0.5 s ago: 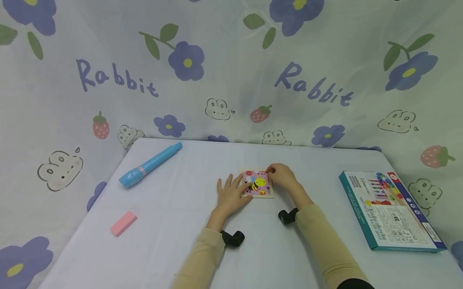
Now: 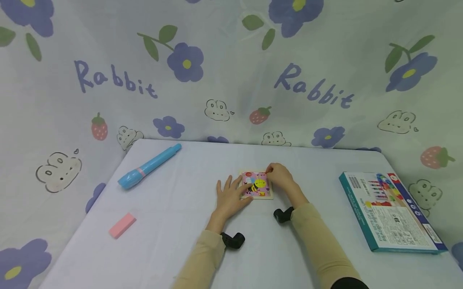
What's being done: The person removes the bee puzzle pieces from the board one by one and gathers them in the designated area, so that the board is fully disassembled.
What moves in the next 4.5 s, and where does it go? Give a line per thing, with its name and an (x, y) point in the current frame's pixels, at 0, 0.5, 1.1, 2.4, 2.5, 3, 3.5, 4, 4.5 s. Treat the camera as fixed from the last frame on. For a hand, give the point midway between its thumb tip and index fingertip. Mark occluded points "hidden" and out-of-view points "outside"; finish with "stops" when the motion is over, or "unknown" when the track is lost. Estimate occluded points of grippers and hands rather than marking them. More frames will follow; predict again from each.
pink corner puzzle piece: (264, 177) (265, 176) (265, 175) (264, 174) (265, 172) (271, 171) (292, 174) (308, 176) (315, 178)
right hand: (264, 175) (264, 175) (264, 175) (263, 172) (261, 173) (269, 172) (292, 172) (309, 173) (317, 176)

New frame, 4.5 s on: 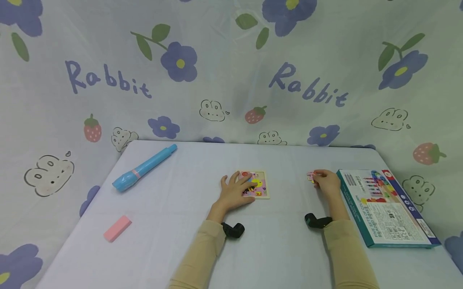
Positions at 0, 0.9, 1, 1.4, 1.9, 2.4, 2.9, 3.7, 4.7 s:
pink puzzle piece with antennae: (254, 176) (254, 176) (254, 176) (254, 176) (254, 176) (253, 176) (253, 175) (266, 170) (302, 174)
right hand: (313, 174) (310, 172) (307, 171) (286, 170) (261, 174) (252, 178) (252, 176) (267, 170) (306, 172)

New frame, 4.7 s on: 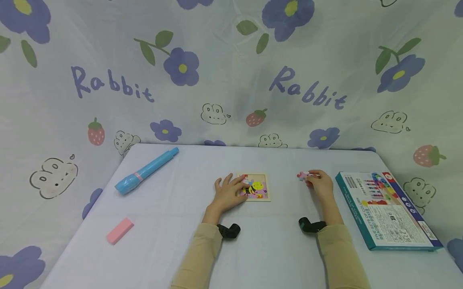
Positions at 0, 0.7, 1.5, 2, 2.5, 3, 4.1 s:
right hand: (307, 175) (306, 175) (296, 173) (270, 174) (248, 180) (243, 182) (243, 178)

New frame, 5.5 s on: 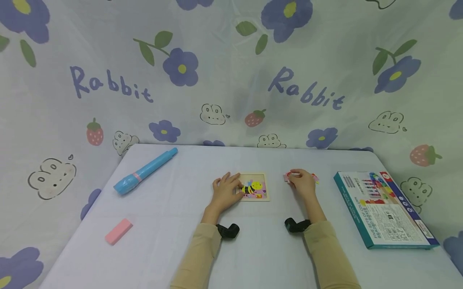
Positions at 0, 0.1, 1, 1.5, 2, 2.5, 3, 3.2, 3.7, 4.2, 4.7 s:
yellow bee face puzzle piece: (259, 186) (259, 186) (259, 186) (259, 186) (259, 186) (259, 186) (260, 184) (267, 181) (288, 180) (308, 183) (315, 186)
right hand: (288, 174) (289, 175) (287, 175) (267, 180) (259, 186) (259, 186) (261, 183) (267, 181) (288, 178) (310, 180) (319, 183)

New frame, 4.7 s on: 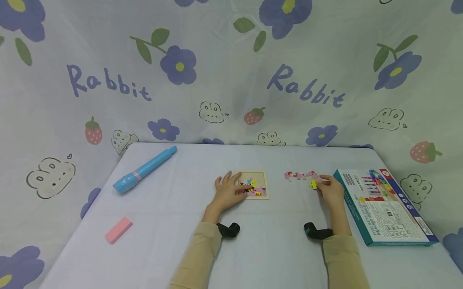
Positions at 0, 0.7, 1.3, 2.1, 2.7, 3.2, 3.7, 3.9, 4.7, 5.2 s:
striped bee body puzzle piece: (252, 184) (252, 184) (252, 184) (251, 184) (251, 182) (258, 178) (274, 181) (282, 181) (303, 184) (305, 185)
right hand: (318, 181) (317, 179) (279, 175) (246, 183) (246, 183) (252, 178) (271, 178) (280, 178) (303, 181) (306, 183)

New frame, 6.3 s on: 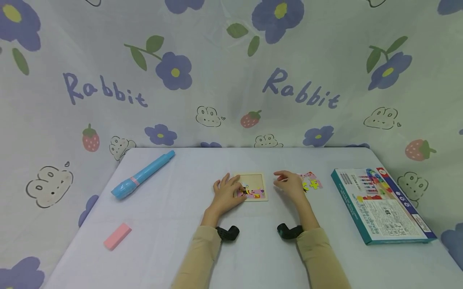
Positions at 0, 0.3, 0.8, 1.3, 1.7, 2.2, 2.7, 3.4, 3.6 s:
pink bee tail puzzle piece: (245, 188) (245, 188) (245, 188) (242, 187) (243, 186) (255, 180) (268, 178) (285, 181) (289, 184)
left hand: (241, 197) (240, 194) (234, 187) stops
right hand: (271, 179) (262, 180) (245, 185) (238, 188) (239, 186) (253, 179) (268, 178) (285, 180) (289, 182)

